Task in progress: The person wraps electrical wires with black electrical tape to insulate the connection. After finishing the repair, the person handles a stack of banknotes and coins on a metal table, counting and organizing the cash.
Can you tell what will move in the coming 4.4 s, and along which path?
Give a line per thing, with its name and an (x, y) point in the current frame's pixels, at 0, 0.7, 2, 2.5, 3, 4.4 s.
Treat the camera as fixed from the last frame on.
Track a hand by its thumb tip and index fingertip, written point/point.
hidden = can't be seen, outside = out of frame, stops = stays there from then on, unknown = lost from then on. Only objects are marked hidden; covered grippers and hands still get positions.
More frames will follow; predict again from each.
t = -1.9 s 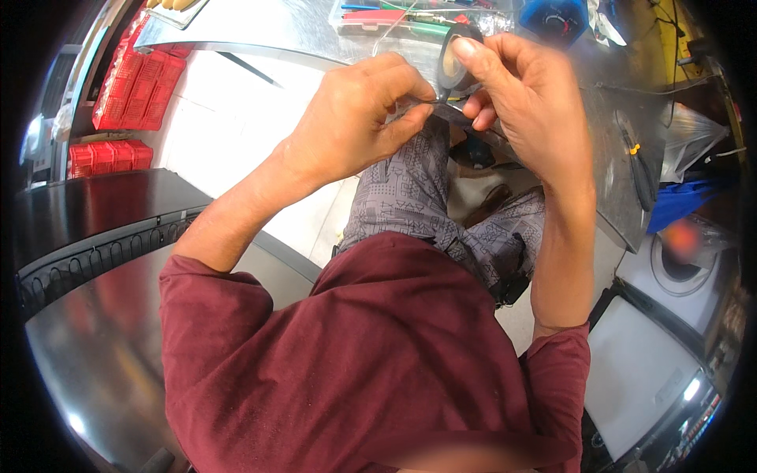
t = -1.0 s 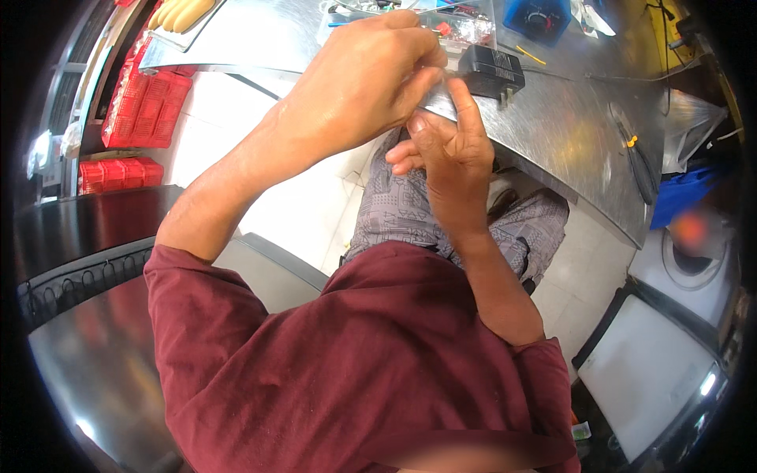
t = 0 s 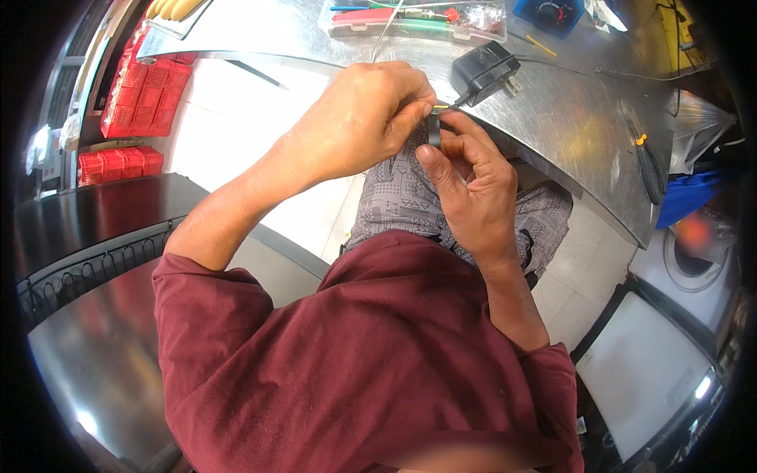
black electrical tape roll: (433, 131) (437, 129) (467, 100) (449, 76) (433, 57) (426, 127)
black power adapter: (484, 71) (478, 74) (490, 60) (486, 60) (483, 60) (463, 67)
thin white cable: (382, 38) (385, 43) (381, 38) (384, 22) (393, 2) (370, 34)
left hand: (423, 107)/(424, 99) (427, 115)/(422, 104) (421, 113)/(415, 103) (427, 104)/(429, 91) (425, 71)/(412, 66) (413, 107)/(414, 101)
right hand: (416, 152)/(429, 153) (426, 139)/(429, 125) (484, 111)/(482, 106) (435, 21)/(445, 26) (420, 130)/(427, 105) (414, 139)/(428, 118)

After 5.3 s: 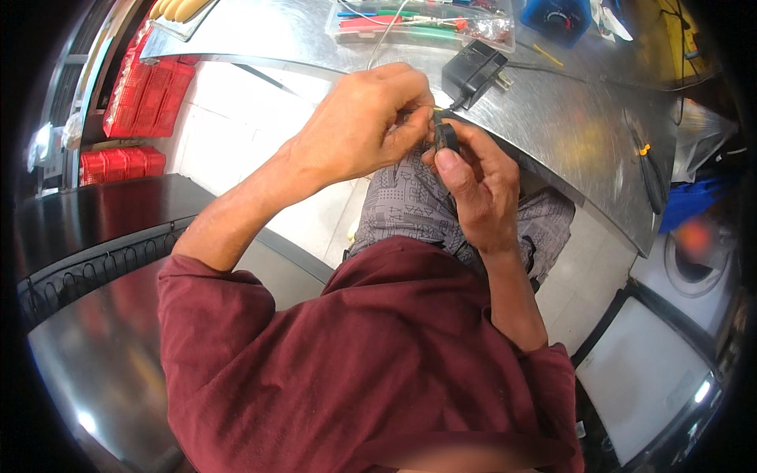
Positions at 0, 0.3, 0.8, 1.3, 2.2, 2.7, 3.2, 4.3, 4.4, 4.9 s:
black electrical tape roll: (446, 144) (475, 111) (429, 64) (431, 92) (434, 134) (438, 140) (440, 143) (412, 59) (402, 60) (410, 69)
black power adapter: (473, 72) (482, 62) (481, 64) (480, 67) (467, 77) (459, 76) (459, 76) hidden hidden (481, 96)
thin white cable: (381, 41) (380, 41) (375, 38) (389, 24) (375, 42) (370, 42) (375, 43) (352, 42) (351, 42) (370, 40)
left hand: (421, 115)/(415, 111) (419, 119)/(416, 108) (415, 112)/(432, 96) (428, 95)/(441, 83) (423, 116)/(425, 109) (418, 120)/(416, 113) (416, 121)/(413, 118) (409, 113)/(413, 99) (406, 109)/(412, 95) (415, 113)/(415, 102)
right hand: (438, 152)/(435, 135) (487, 130)/(476, 122) (440, 32)/(453, 50) (421, 114)/(411, 98) (428, 144)/(440, 120) (434, 147)/(424, 125) (435, 152)/(431, 137) (402, 24)/(446, 66) (397, 26)/(448, 61) (485, 110)/(479, 64)

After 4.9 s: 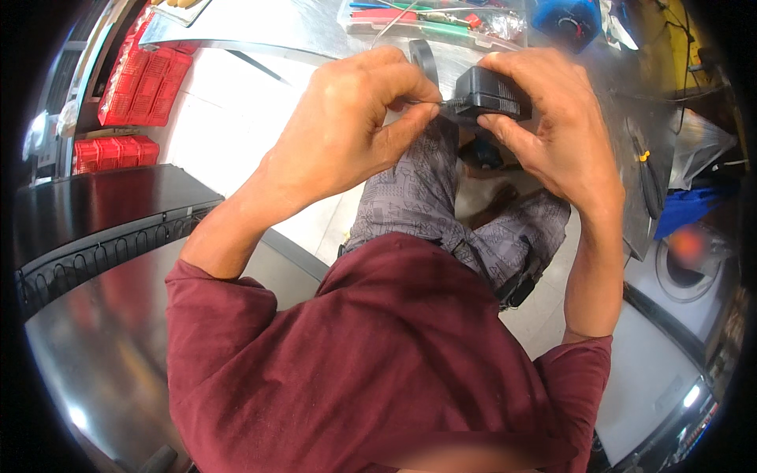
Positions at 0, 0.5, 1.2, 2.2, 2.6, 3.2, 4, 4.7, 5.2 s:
black electrical tape roll: (423, 63) (462, 168) (459, 151) (462, 165) (472, 156) (475, 58) (446, 27) (458, 135) (467, 141)
black power adapter: (492, 95) (511, 101) (498, 92) (492, 89) (493, 88) (485, 99) (495, 100) (504, 100) (499, 96)
thin white cable: (384, 31) (429, 34) (415, 44) (400, 37) (390, 32) (378, 28) (393, 8) (403, 24) (411, 36)
left hand: (426, 107)/(426, 97) (452, 124)/(443, 122) (459, 123)/(453, 132) (443, 116)/(434, 123) (438, 102)/(430, 105) (435, 108)/(436, 95) (425, 87)/(438, 74) (444, 97)/(434, 91) (459, 129)/(450, 130)
right hand: (495, 109)/(493, 63) (521, 124)/(508, 65) (455, 169)/(455, 124) (464, 153)/(447, 123) (486, 148)/(459, 123) (481, 66)/(487, 82) (458, 54)/(467, 43) (503, 111)/(500, 63) (475, 172)/(491, 140)

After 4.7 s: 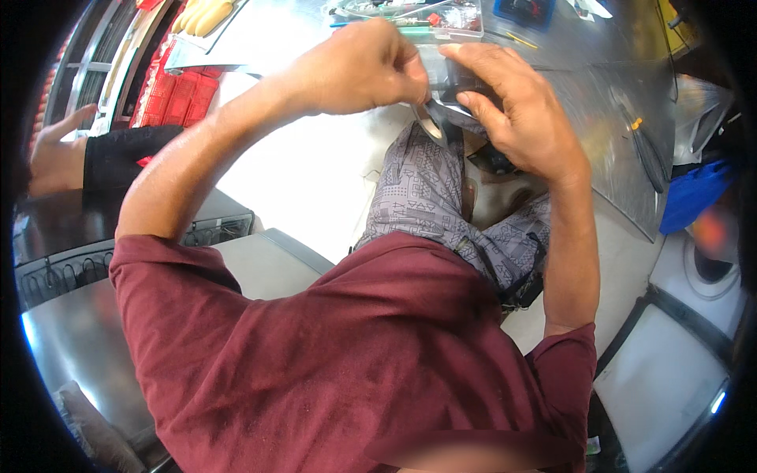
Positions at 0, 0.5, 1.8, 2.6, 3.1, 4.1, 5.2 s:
black electrical tape roll: (432, 125) (442, 131) (444, 136) (451, 144) (455, 139) (443, 145) (480, 149)
thin white cable: (368, 36) (376, 45) (378, 43) (378, 36) (377, 50) (385, 44) (373, 47)
left hand: (412, 93)/(405, 89) (430, 120)/(425, 123) (428, 117)/(421, 121) (429, 113)/(425, 115) (435, 112)/(435, 104) (441, 114)/(434, 121) (427, 101)/(422, 103)
right hand: (466, 96)/(451, 52) (449, 156)/(468, 129) (433, 146)/(439, 133) (448, 152)/(444, 132) (454, 164)/(467, 145) (412, 169)/(431, 146) (485, 165)/(480, 148)

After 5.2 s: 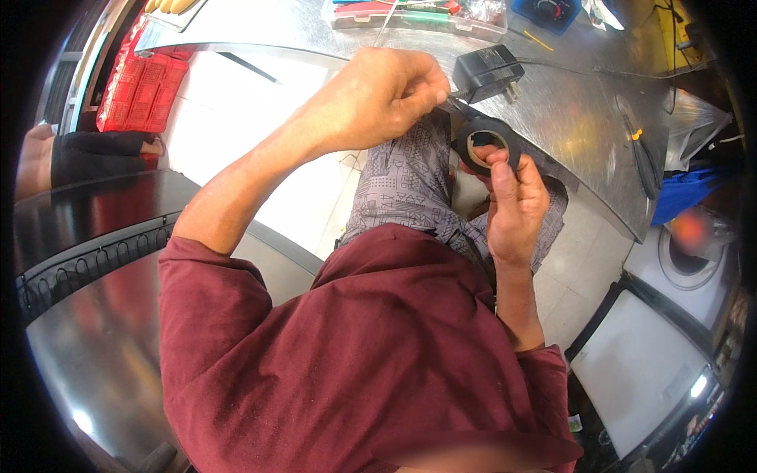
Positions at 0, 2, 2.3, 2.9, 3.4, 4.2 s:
black electrical tape roll: (488, 147) (462, 131) (479, 153) (468, 41) (435, 36) hidden
black power adapter: (487, 72) (495, 78) (500, 76) (479, 85) (492, 91) (515, 67)
left hand: (439, 92)/(430, 93) (442, 100)/(433, 102) (446, 95)/(440, 94) (443, 99)/(441, 89) (431, 98)/(439, 82) (455, 79)/(449, 71)
right hand: (494, 164)/(488, 146) (446, 132)/(452, 127) (455, 151)/(472, 114) (457, 52)/(469, 41) (421, 20)/(431, 28) (522, 91)/(507, 34)

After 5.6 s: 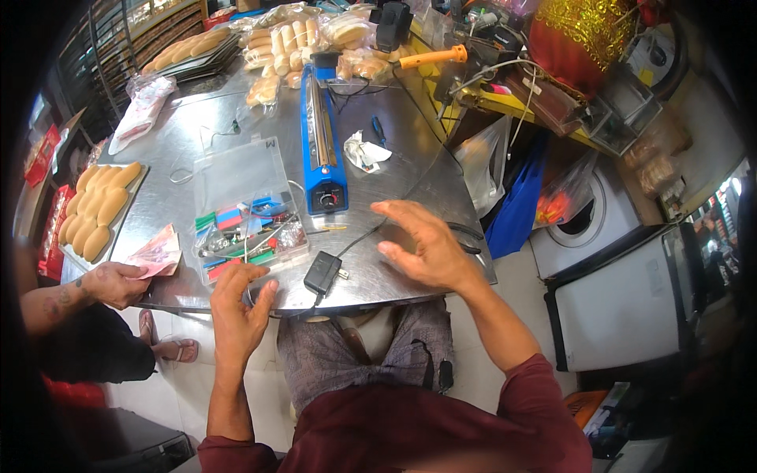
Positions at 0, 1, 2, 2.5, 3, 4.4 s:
left hand: (271, 281)/(262, 271) (275, 278)/(267, 276) (290, 265)/(277, 269) (293, 267)/(279, 269) (290, 268)/(276, 273) (249, 322)/(247, 324)
right hand: (385, 247)/(378, 206) (459, 42)/(464, 39) outside (162, 192)/(165, 194) (177, 152)/(179, 156) (156, 195)/(177, 205)

